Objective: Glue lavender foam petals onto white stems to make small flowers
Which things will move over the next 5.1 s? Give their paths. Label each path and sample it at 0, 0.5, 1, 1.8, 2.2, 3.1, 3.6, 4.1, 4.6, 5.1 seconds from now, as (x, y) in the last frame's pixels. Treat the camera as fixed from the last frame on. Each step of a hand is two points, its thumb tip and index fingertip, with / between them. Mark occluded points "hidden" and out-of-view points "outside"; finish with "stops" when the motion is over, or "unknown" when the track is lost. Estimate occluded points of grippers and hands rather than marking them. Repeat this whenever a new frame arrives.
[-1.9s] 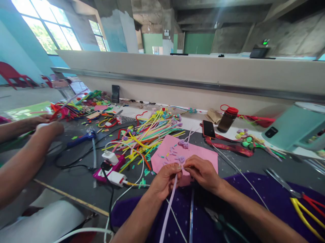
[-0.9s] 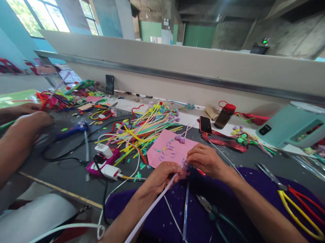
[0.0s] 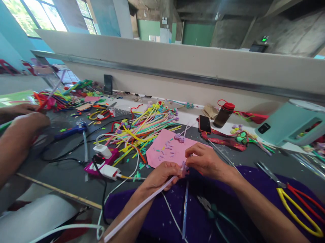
lavender flower on a long pale stem: (160, 190) (160, 190) (172, 183) (173, 182) (172, 180) (173, 184) (159, 180) (156, 182) (155, 183) (162, 184)
small lavender petal: hidden hidden hidden hidden hidden hidden hidden hidden (166, 146) (178, 156)
left hand: (182, 173)/(180, 177) (181, 174)/(181, 177) (181, 164)/(177, 168) (180, 165)/(179, 168) (171, 158)/(171, 159) (173, 158)/(169, 160) (159, 154)/(157, 156) (160, 154)/(156, 155) (158, 153)/(156, 154) (168, 156)/(165, 159)
right hand: (190, 163)/(188, 166) (189, 163)/(186, 166) (193, 152)/(192, 153) (189, 161)/(190, 162) (175, 178)/(173, 179) (173, 178)/(176, 184) (187, 156)/(187, 159) (181, 152)/(180, 155) (167, 146)/(167, 142) (178, 160)/(175, 154)

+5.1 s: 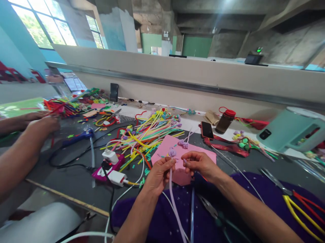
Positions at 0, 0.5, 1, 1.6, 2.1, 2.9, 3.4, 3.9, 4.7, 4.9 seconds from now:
lavender flower on a long pale stem: (171, 189) (173, 188) (177, 188) (178, 187) (178, 188) (177, 196) (173, 192) (171, 192) (174, 187) (175, 186)
blue hot glue gun: (196, 178) (196, 178) (196, 178) (196, 178) (196, 178) (196, 178) (197, 174) (197, 176) (198, 169) (195, 171)
small lavender petal: (185, 161) (186, 161) (180, 162) (181, 163) (181, 165) (184, 167) (177, 159) (175, 159) hidden hidden
left hand: (175, 161)/(173, 164) (178, 162)/(175, 165) (180, 163)/(177, 164) (180, 161)/(178, 170) (181, 162)/(179, 168) (183, 165)/(180, 169) (177, 161)/(173, 164) (173, 160)/(172, 164) stops
right hand: (185, 165)/(182, 159) (187, 161)/(187, 159) (183, 163)/(185, 166) (183, 163)/(184, 165) (183, 164)/(184, 168) (187, 167)/(185, 169) (207, 182)/(204, 180) (209, 188)/(203, 177) (199, 183)/(193, 181) (194, 184)/(191, 177)

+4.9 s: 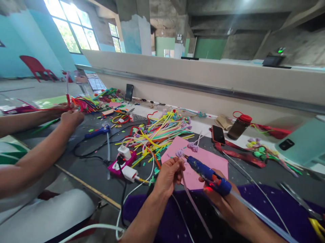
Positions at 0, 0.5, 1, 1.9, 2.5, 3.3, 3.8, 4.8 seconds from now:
lavender flower on a long pale stem: (186, 188) (187, 189) (186, 188) (184, 189) (182, 193) (182, 198) (178, 201) (178, 203)
blue hot glue gun: (208, 175) (207, 177) (207, 176) (220, 177) (211, 178) (215, 184) stops
small lavender petal: hidden hidden hidden hidden hidden (205, 170) (205, 176) (204, 178)
left hand: (184, 160)/(182, 167) (185, 160)/(184, 167) (186, 161)/(184, 167) (185, 161)/(183, 168) (189, 165)/(186, 173) (197, 176)/(194, 183) (202, 186)/(199, 191) (203, 186)/(199, 192)
right hand: (206, 188)/(202, 181) (206, 188)/(203, 177) (206, 187)/(203, 178) (218, 188)/(214, 174) (221, 188)/(214, 176) (209, 169)/(208, 173) (207, 176)/(207, 178) (206, 178)/(207, 180)

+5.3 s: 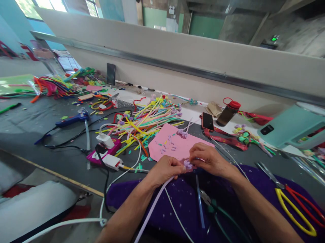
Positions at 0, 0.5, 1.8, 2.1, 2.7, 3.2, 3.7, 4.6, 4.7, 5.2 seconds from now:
lavender flower on a long pale stem: (162, 188) (170, 180) (188, 175) (186, 178) (184, 182) (187, 186) (181, 187) (149, 180) (152, 176) (149, 176)
left hand: (188, 170)/(183, 176) (181, 158)/(181, 162) (178, 154)/(175, 166) (180, 154)/(182, 156) (183, 160)/(181, 163) (182, 165)/(184, 167) (180, 163)/(180, 166) (152, 143)/(152, 145) (156, 144)/(156, 145) (157, 146)/(156, 147)
right hand: (192, 162)/(191, 164) (198, 153)/(193, 152) (189, 156)/(187, 162) (186, 158)/(186, 164) (182, 165)/(181, 169) (180, 174)/(180, 176) (177, 177)/(177, 186) (184, 214)/(182, 215) (184, 203)/(183, 204) (184, 165)/(184, 167)

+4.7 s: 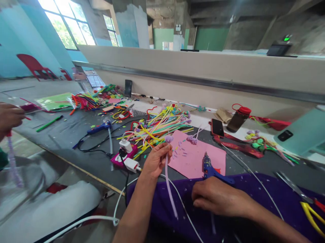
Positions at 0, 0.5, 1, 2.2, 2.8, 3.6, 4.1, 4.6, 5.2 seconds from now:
lavender flower on a long pale stem: (167, 176) (164, 176) (160, 172) (180, 177) (186, 179) (187, 183) (183, 178) (185, 180) (182, 177)
blue hot glue gun: (209, 169) (209, 169) (209, 169) (209, 169) (209, 169) (209, 169) (210, 167) (213, 169) (195, 175)
small lavender petal: hidden hidden (178, 149) (187, 156) (188, 157) (193, 160) (187, 152) (183, 153) (184, 153)
left hand: (170, 148)/(169, 149) (170, 150)/(169, 151) (162, 146)/(162, 147) (183, 153)/(181, 158) (188, 156)/(186, 160) (191, 158)/(188, 161) (187, 154)/(184, 159) (183, 153)/(182, 160) (183, 152)/(181, 158)
right hand: (197, 204)/(196, 206) (195, 169)/(195, 171) (181, 149)/(179, 150) (191, 157)/(190, 159) (189, 157)/(189, 160) (195, 159)/(193, 162) (223, 181)/(216, 168) (228, 170)/(224, 167) (205, 186)/(199, 175)

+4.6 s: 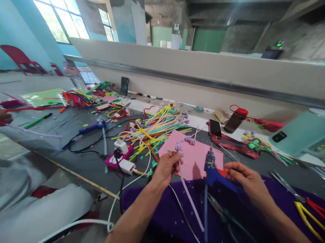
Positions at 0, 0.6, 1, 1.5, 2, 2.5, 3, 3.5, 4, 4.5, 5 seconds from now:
lavender flower on a long pale stem: (184, 182) (182, 179) (180, 182) (180, 180) (181, 181) (181, 180) (181, 180) (180, 180) (180, 180) (179, 180) (174, 182)
blue hot glue gun: (212, 170) (193, 177) (219, 161) (206, 166) (207, 167) (205, 167) (204, 168) (204, 169) (205, 168) (205, 168) (206, 175)
right hand: (228, 172)/(223, 169) (204, 188)/(197, 176) (219, 173)/(210, 171) (208, 177)/(201, 176) (208, 180)/(204, 184) (208, 179)/(207, 188) (208, 180)/(206, 185) (207, 179)/(206, 184) (208, 179)/(205, 184) (209, 179)/(207, 186) (218, 186)/(212, 176)

